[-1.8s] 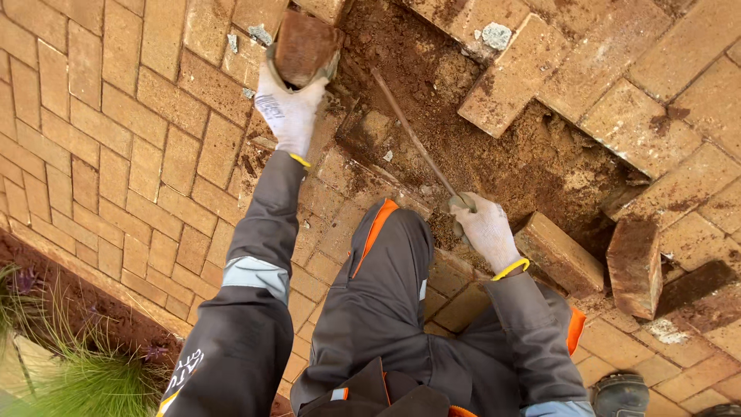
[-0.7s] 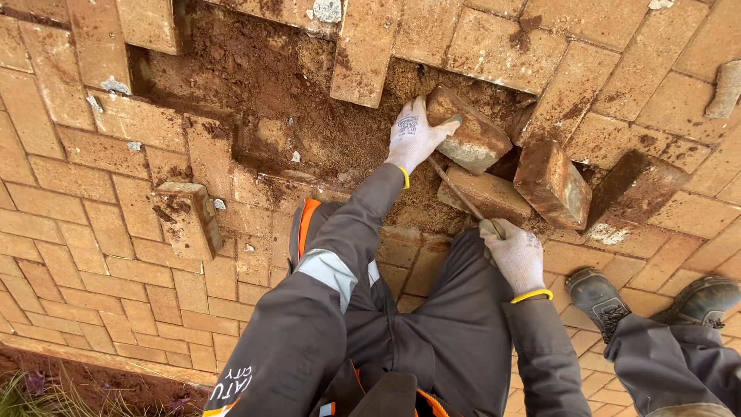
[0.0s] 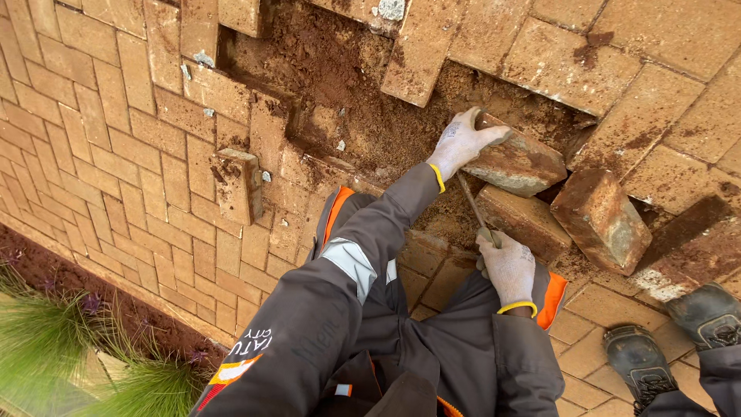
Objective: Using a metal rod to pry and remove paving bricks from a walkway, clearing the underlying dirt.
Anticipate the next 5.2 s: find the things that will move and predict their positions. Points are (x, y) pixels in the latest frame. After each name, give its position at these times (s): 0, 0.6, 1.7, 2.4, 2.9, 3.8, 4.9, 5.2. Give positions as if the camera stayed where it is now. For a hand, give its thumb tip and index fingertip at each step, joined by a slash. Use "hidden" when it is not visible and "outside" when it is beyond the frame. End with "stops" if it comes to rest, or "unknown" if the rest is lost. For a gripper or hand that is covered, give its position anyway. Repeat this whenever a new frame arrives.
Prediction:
metal rod: (472, 203) (489, 241) (478, 103) (478, 98) (494, 112) (495, 126) (502, 162) (380, 124)
paving brick with white mortar: (515, 159) (529, 198) (719, 258) stops
left hand: (512, 138)/(483, 115) (498, 206)/(481, 174) (423, 63)/(385, 56) (415, 71)/(409, 55) (423, 72)/(395, 63) (415, 66)/(399, 59) (294, 89)/(284, 95) (239, 74)/(208, 70)
right hand: (481, 244)/(483, 264) (487, 250)/(492, 262) (504, 120)/(507, 136) (510, 129)/(514, 125) (527, 134)/(529, 130) (512, 157)/(522, 155) (589, 212)/(585, 205) (423, 177)/(424, 187)

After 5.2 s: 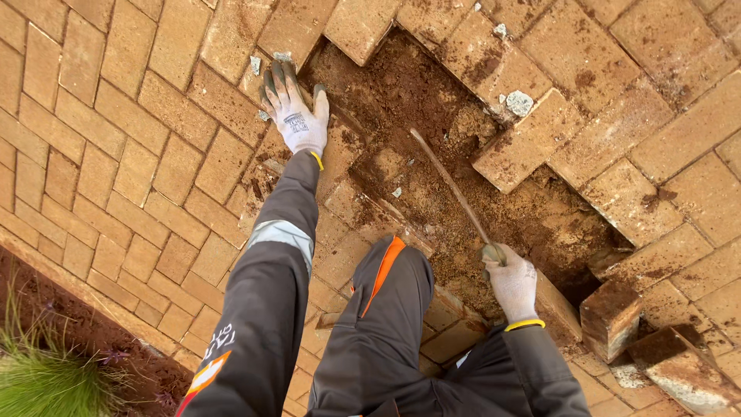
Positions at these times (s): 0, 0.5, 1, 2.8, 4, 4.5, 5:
metal rod: (454, 189) (423, 143) (388, 121) hidden (394, 99) (384, 116) (389, 103)
right hand: (488, 254)/(483, 262) (438, 188)/(432, 194) (405, 159)/(395, 163) unknown

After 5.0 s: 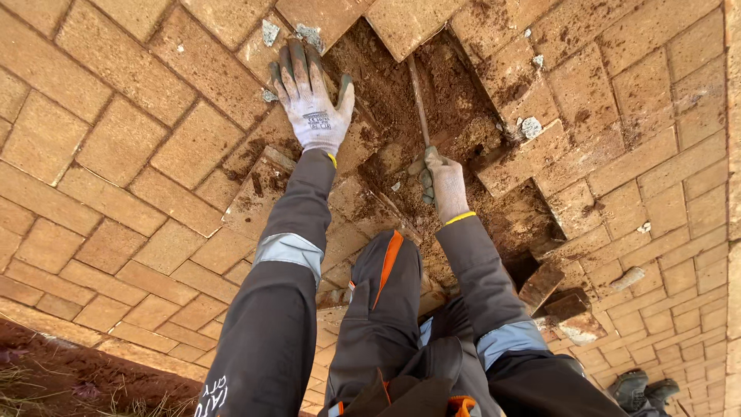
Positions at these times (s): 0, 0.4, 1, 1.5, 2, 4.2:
metal rod: (420, 107) (453, 214) (459, 164) (518, 243) (525, 281) (551, 349)
left hand: (353, 81)/(310, 46) (348, 74)/(311, 43) (347, 74)/(308, 41) (348, 67)/(315, 43) (484, 135)/(453, 149) (620, 366)/(621, 354)
right hand: (430, 153)/(418, 175) (459, 273)/(452, 285) (455, 209)/(441, 223) (524, 309)/(527, 326) (535, 351)/(529, 345) (525, 353)/(517, 344)

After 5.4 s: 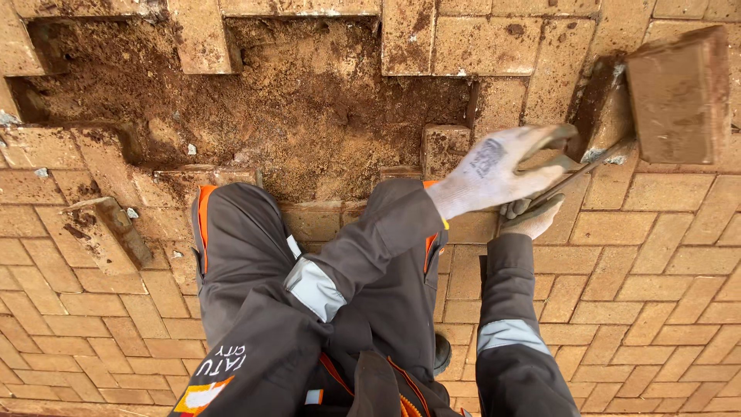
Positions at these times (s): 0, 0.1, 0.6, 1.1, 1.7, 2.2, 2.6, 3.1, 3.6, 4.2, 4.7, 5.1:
metal rod: (575, 175) (588, 169) (486, 237) (448, 151) (445, 133) (449, 140) (450, 143) (458, 137) (443, 157) (270, 85) (288, 90) (277, 89)
left hand: (563, 171)/(560, 131) (472, 141)/(473, 111) (377, 55)/(366, 65) (383, 54)/(378, 57) (385, 67)/(387, 74) (446, 111)/(432, 124) (452, 123)/(434, 124) (306, 100)/(305, 100) (167, 59)/(197, 55) (194, 63)/(214, 69) (163, 51)/(188, 67) (157, 40)/(202, 48)
right hand: (564, 197)/(527, 201) (560, 205)/(519, 202) (499, 308)/(479, 318) (476, 216)/(477, 242) (469, 183)/(477, 202) (470, 185)/(481, 209) (470, 194)/(479, 207) (479, 189)/(487, 206) (498, 213)/(487, 221) (285, 102)/(288, 116) (293, 113)/(308, 123) (280, 112)/(303, 108)

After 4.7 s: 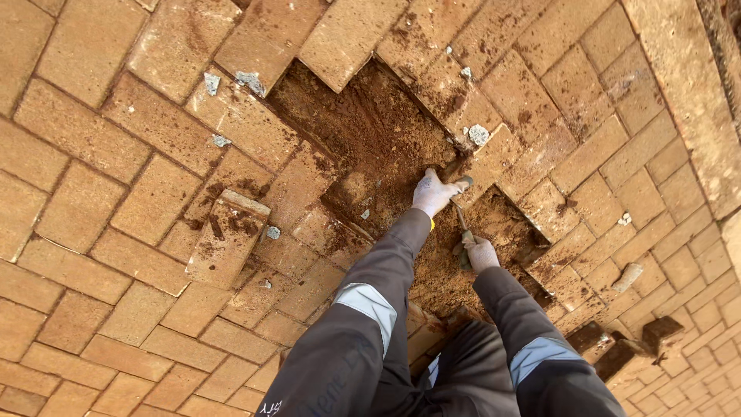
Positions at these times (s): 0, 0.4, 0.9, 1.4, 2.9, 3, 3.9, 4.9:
metal rod: (461, 218) (452, 209) (444, 217) (449, 208) (473, 205) (470, 203) (468, 205) (473, 201)
left hand: (431, 147)/(408, 144) (450, 153)/(452, 163) (452, 148)/(416, 165) (431, 162)/(434, 169) (425, 168)/(423, 182) (422, 168)/(420, 181) (421, 166)/(417, 177) (420, 165)/(422, 170)
right hand: (459, 238)/(455, 246) (451, 231)/(456, 232) (450, 244)/(450, 246) (458, 226)/(458, 228) (481, 221)/(476, 221) (480, 221)/(476, 220) (468, 214)/(469, 219) (487, 219)/(483, 217)

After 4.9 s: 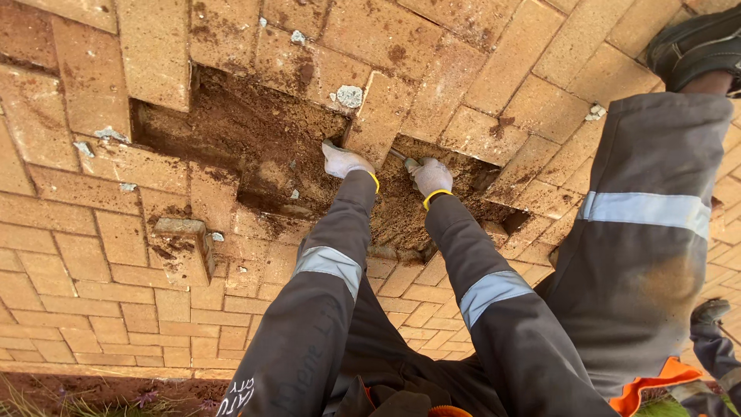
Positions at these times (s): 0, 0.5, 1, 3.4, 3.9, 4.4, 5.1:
metal rod: (399, 155) (399, 158) (396, 171) hidden hidden (487, 158) (479, 140)
left hand: (323, 144)/(333, 143) (325, 146)/(335, 153) (330, 137)/(337, 139) (377, 146)/(354, 128) (383, 156)/(354, 127) (376, 144)/(364, 155) (327, 130)/(345, 150)
right hand: (415, 172)/(417, 167) (410, 171)/(412, 171) (408, 186)/(404, 198) unknown

